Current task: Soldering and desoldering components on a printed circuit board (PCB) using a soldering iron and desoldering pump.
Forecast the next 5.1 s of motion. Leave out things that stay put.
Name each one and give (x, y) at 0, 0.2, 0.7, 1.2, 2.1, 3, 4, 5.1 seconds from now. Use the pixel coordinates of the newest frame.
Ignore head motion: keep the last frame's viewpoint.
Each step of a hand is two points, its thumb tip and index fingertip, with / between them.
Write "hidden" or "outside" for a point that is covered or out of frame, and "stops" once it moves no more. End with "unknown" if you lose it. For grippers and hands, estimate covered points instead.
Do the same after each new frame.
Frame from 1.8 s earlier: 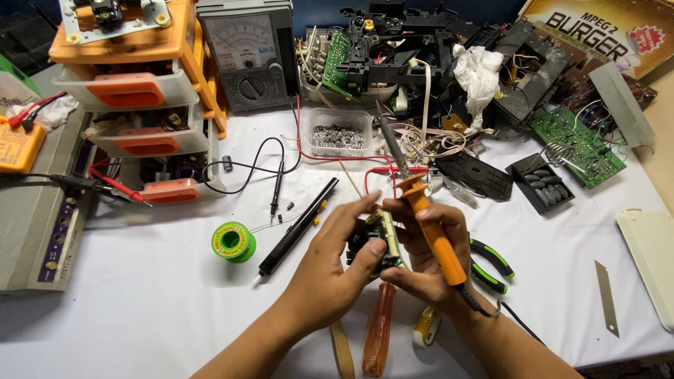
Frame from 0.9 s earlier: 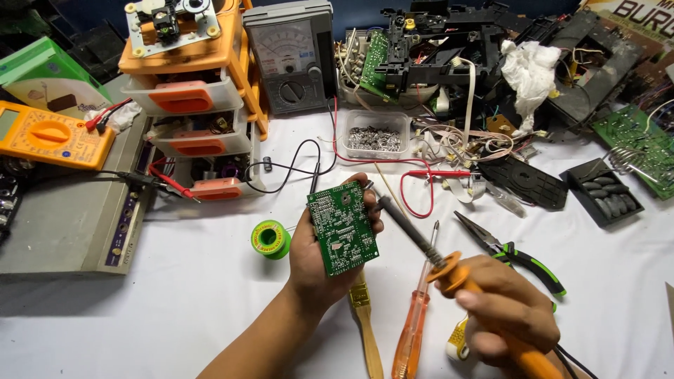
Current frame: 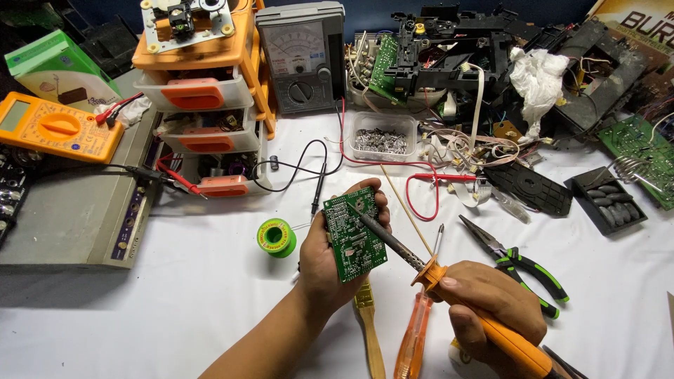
small green circuit board: (355, 234) (355, 234) (354, 235) (352, 236) (350, 235) (352, 227) (358, 229) (353, 217)
orange soldering iron: (447, 286) (447, 287) (445, 288) (449, 293) (462, 295) (470, 289) (460, 286) (494, 277)
left hand: (338, 202)/(375, 184) (338, 202)/(375, 185) (338, 201)/(377, 186) (332, 199)/(378, 187) (339, 203)/(378, 186) (306, 184)/(348, 191) (324, 189)/(349, 197) (343, 198)/(335, 181)
right hand: (459, 309)/(446, 281) (458, 309)/(446, 284) (462, 310)/(449, 286) (470, 305)/(452, 285) (476, 302)/(457, 285) (482, 300)/(463, 279) (467, 294)/(452, 276) (510, 291)/(494, 272)

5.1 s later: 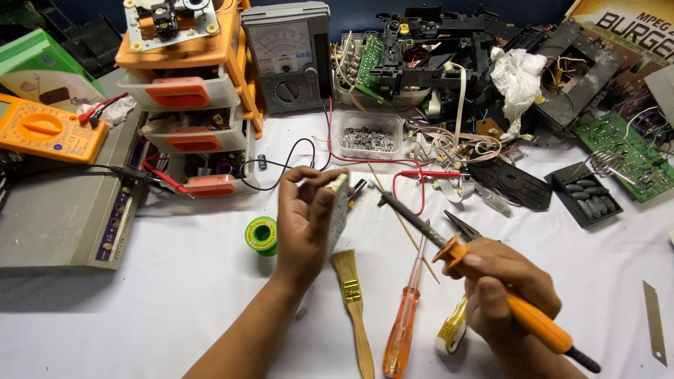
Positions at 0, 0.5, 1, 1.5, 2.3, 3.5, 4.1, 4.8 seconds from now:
small green circuit board: (338, 213) (306, 200) (312, 204) (317, 207) (327, 204) (356, 201) (413, 197) (438, 188)
orange soldering iron: (465, 262) outside outside outside outside outside stops
left hand: (327, 193)/(320, 177) (253, 173)/(289, 163) (263, 176)/(301, 167) (270, 175)/(310, 169) (277, 177)/(315, 167) (323, 197)/(323, 166) (383, 232)/(372, 173) (352, 188)/(350, 159)
right hand: (488, 280)/(473, 262) outside/(666, 246) outside outside outside (358, 247)/(370, 167) (443, 201)/(394, 198) (469, 186)/(417, 181)

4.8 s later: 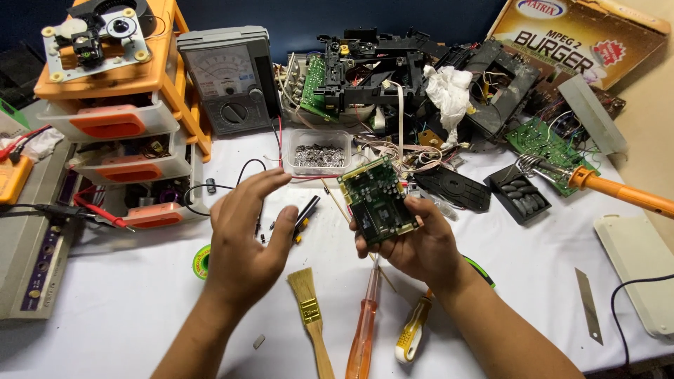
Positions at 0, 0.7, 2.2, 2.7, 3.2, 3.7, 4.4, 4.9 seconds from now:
small green circuit board: (379, 202) (402, 182) (368, 222) (367, 225) (366, 223) (364, 217) stops
tiny black capacitor: hidden hidden (303, 222) (310, 233) (304, 225) (301, 227) (306, 239) (305, 238)
left hand: (292, 211)/(289, 182) (325, 194)/(322, 191) (298, 234)/(303, 226) (304, 240)/(311, 231) (298, 235)/(303, 224) (299, 229)/(302, 224) (302, 242)/(310, 228) (300, 240)/(308, 228)
right hand: (406, 199)/(360, 197) (428, 176)/(392, 185) (396, 221)/(353, 213) (397, 225)/(352, 218) (396, 222)/(351, 218) (399, 209)/(350, 221) (394, 204)/(347, 214) (395, 205)/(348, 214)

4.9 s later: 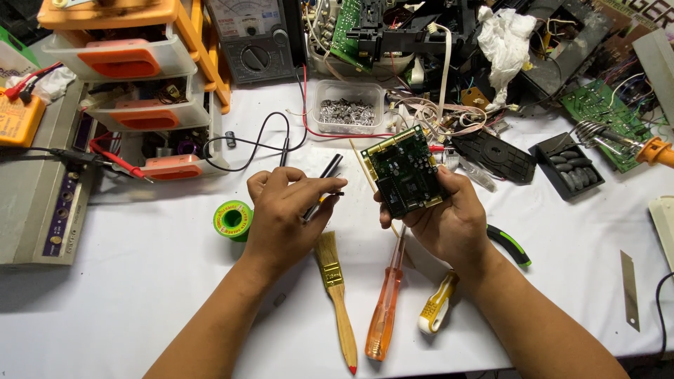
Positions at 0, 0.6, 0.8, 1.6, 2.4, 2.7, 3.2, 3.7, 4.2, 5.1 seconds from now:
small green circuit board: (402, 173) (402, 173) (397, 183) (394, 194) (394, 190) (395, 186) (381, 193) (375, 195) (383, 199) (386, 195)
tiny black capacitor: (339, 194) (360, 219) stops
left hand: (333, 195)/(343, 183) (338, 198)/(347, 174) (357, 204)/(357, 164) (322, 184)/(330, 180) (311, 184)/(295, 218) (332, 192)/(339, 172) (394, 253)/(367, 171) (375, 230)/(366, 172) (368, 229)/(360, 176) (378, 240)/(361, 179)
right hand: (444, 163)/(388, 170) (439, 166)/(384, 175) (432, 171)/(379, 184) (425, 174)/(382, 190) (428, 172)/(381, 185) (427, 171)/(377, 183) (412, 183)/(373, 188) (407, 190)/(363, 195) (413, 201)/(362, 202) (415, 217)/(376, 174)

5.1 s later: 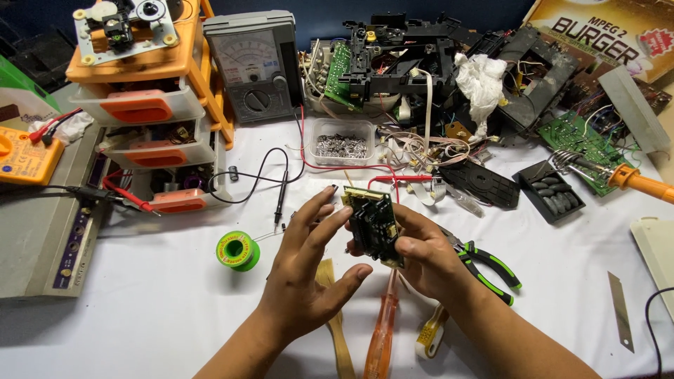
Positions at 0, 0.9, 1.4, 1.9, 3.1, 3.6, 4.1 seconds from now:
orange soldering iron: (634, 181) (634, 181) (634, 181) (634, 181) (634, 181) (666, 188) hidden
black and yellow desoldering pump: (334, 195) (334, 195) (334, 195) (314, 225) (270, 182) (252, 172) (236, 187)
left hand: (365, 268)/(346, 212) (339, 239)/(347, 211) (300, 222)/(292, 188) (317, 243)/(310, 214) (241, 187)/(249, 159) (253, 183)/(271, 154) (250, 201)/(264, 170)
right hand: (398, 245)/(364, 206) (371, 250)/(367, 211) (376, 240)/(361, 205) (377, 247)/(359, 195) outside outside/(659, 193) (654, 203)/(646, 200)

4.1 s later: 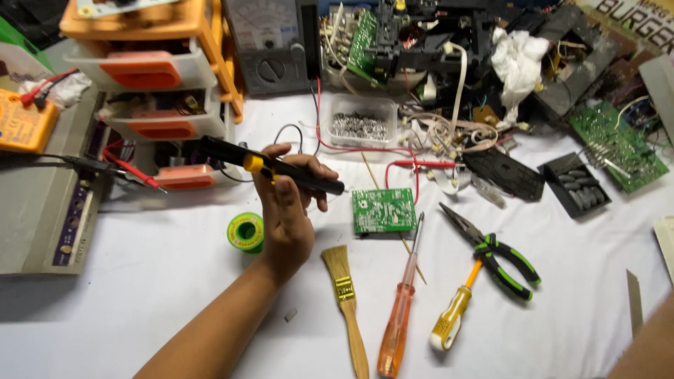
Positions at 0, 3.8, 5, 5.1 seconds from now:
small green circuit board: (383, 211) (362, 189) (390, 187) (390, 187)
black and yellow desoldering pump: (273, 167) (361, 167) (295, 87) (282, 106)
left hand: (273, 181)/(286, 147) (351, 206)/(343, 177) (318, 104)/(324, 84) (299, 119)/(303, 100)

